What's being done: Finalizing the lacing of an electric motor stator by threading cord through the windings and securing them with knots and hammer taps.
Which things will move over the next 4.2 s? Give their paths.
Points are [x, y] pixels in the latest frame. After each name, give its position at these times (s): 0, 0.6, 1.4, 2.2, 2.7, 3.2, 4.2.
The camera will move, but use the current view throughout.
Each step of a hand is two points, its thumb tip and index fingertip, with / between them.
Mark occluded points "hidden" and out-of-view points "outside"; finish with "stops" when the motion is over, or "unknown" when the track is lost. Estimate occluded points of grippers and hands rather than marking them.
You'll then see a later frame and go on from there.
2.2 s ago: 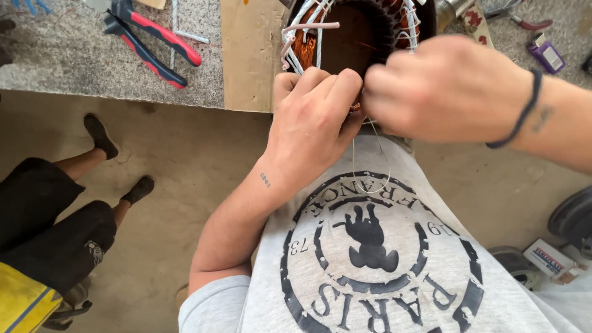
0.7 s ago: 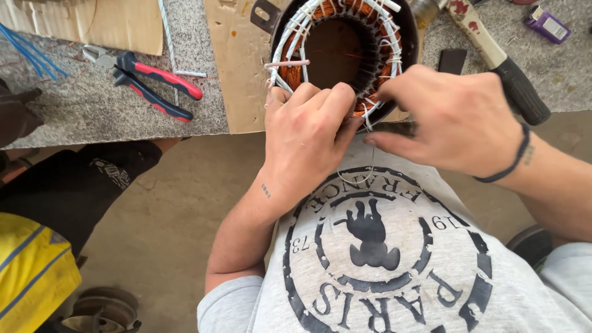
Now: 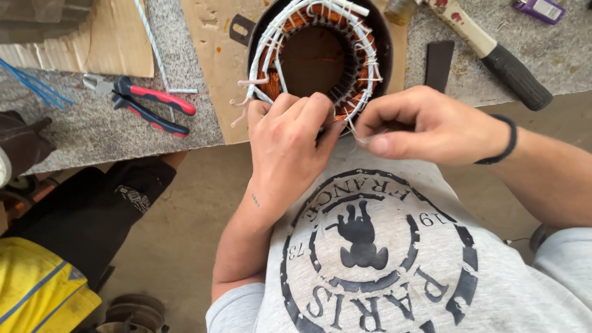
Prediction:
motor stator with copper windings: [320, 61] [321, 58] [309, 60] [305, 57] [302, 56] [310, 59] [309, 69]
white lacing cord: [357, 139] [362, 150] [399, 68] [384, 58] [369, 69] [360, 71] hidden
left hand: [334, 111]/[318, 126] [344, 113]/[330, 117] [363, 78]/[327, 108] [361, 56]/[336, 87] [348, 63]/[316, 90] [340, 61]/[311, 92] [398, 129]/[380, 139]
right hand: [375, 143]/[365, 137] [388, 173]/[345, 164] [347, 89]/outside [339, 58]/outside [318, 58]/outside [324, 67]/[286, 4] [351, 108]/[354, 93]

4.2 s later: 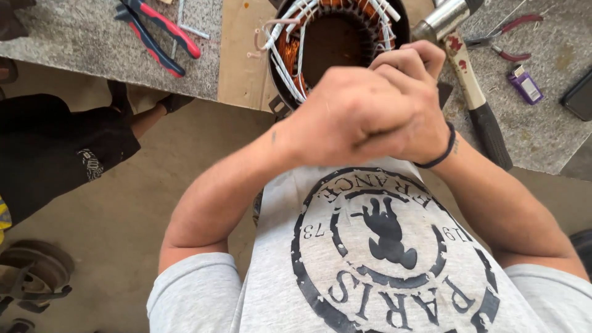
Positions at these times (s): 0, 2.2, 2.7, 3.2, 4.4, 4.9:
motor stator with copper windings: [338, 51] [322, 66] [332, 48] [338, 45] [344, 55] [347, 53]
white lacing cord: hidden hidden hidden hidden [351, 149] [326, 129]
left hand: [409, 124]/[387, 132] [338, 123]/[346, 109] [341, 100]/[346, 93] [350, 99]/[354, 87] [348, 135]/[352, 134] [348, 135]/[352, 137]

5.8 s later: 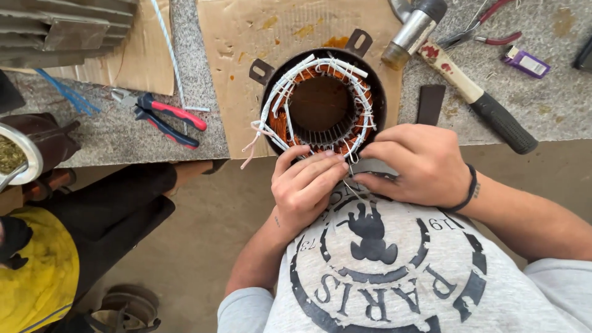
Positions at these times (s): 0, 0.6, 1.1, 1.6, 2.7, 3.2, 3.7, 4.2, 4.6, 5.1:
motor stator with copper windings: [323, 105] [324, 105] [329, 107] [329, 107] [320, 121] [315, 110] [313, 106] [315, 100] [317, 100] [313, 110]
white lacing cord: [356, 190] [352, 160] [365, 170] [363, 175] [363, 171] [364, 114] [366, 113] [360, 111] [360, 126] [318, 114]
left hand: [342, 173]/[348, 170] [348, 169]/[350, 164] [351, 178]/[355, 174] [352, 175]/[356, 168] [363, 175]/[325, 179] [366, 117]/[348, 142] [368, 123]/[336, 136] [356, 111]/[325, 126] [349, 132]/[320, 147] [298, 116]/[294, 143]
right hand: [358, 167]/[362, 149] [368, 159]/[349, 167] [368, 158]/[364, 159] [403, 180]/[358, 189] [386, 164]/[371, 170] [344, 104]/[305, 33] [338, 91]/[305, 39] [328, 84]/[298, 42] [351, 118]/[335, 51] [415, 132]/[435, 81]

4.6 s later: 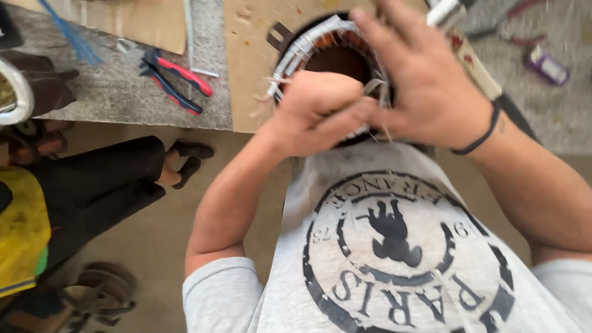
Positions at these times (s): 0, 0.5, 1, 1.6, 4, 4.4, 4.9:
white lacing cord: [379, 97] [335, 83] [342, 90] [337, 95] [364, 146] [361, 147] [377, 146]
soft-faced hammer: [481, 79] [481, 79] [481, 79] [481, 79] hidden [384, 96] [484, 82]
flat dark wedge: hidden [434, 107] [463, 142] [385, 149] [364, 150] [360, 150] hidden
left hand: [367, 101]/[333, 117] [316, 80]/[305, 114] [325, 96]/[299, 123] [323, 103]/[305, 136] [433, 180]/[411, 189] [433, 186]/[408, 193] [435, 192]/[411, 198]
right hand: [366, 98]/[361, 20] [425, 130]/[452, 78] [443, 150]/[443, 139] [383, 148]/[380, 142] unknown

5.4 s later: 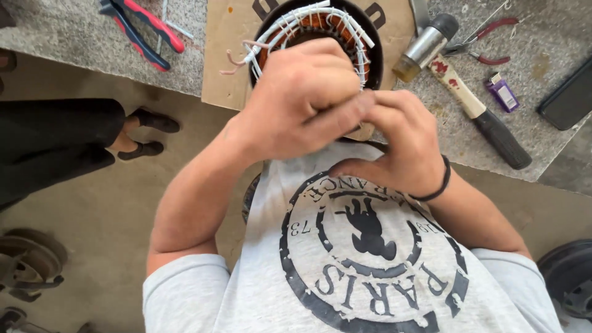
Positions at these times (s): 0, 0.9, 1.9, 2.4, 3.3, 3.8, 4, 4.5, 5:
white lacing cord: hidden hidden [353, 174] [341, 181] [361, 181] [356, 179] [349, 174] hidden hidden
left hand: [373, 99]/[328, 119] [383, 138]/[328, 137] [327, 166]/[334, 140] [325, 105]/[315, 117] [308, 106]/[304, 121] [310, 110]/[299, 121] [312, 112]/[301, 123] [320, 125]/[304, 125] [327, 123]/[314, 109]
right hand: [334, 170]/[361, 113] [414, 88]/[434, 63] [347, 147]/[341, 135] [338, 162]/[338, 157] [336, 109]/[351, 124] [353, 118]/[364, 117] [342, 113]/[354, 110] [344, 124]/[366, 112] [360, 110]/[366, 101]

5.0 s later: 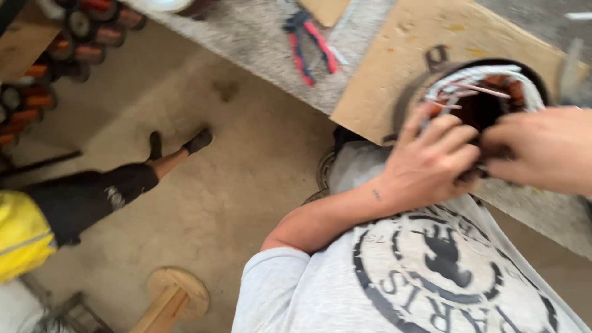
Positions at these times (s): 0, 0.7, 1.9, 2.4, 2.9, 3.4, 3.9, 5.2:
motor stator with copper windings: [474, 113] [500, 116] [492, 119] [493, 119] [573, 125] [461, 117] [455, 121] [477, 107]
white lacing cord: hidden [500, 214] [508, 187] [542, 198] [553, 206] [578, 173] [559, 225] [497, 188]
left hand: [479, 169]/[467, 153] [504, 166]/[491, 161] [480, 164]/[471, 167] [486, 168]/[477, 167] [553, 199]/[524, 202] [547, 160]/[529, 167] [533, 214]/[516, 201] [496, 171]/[474, 156]
right hand: [487, 165]/[491, 158] [542, 188]/[526, 193] [517, 201]/[497, 211] [562, 233]/[514, 210] [583, 235]/[537, 210] [477, 148]/[471, 124] [494, 166]/[467, 163] [505, 188]/[515, 215]

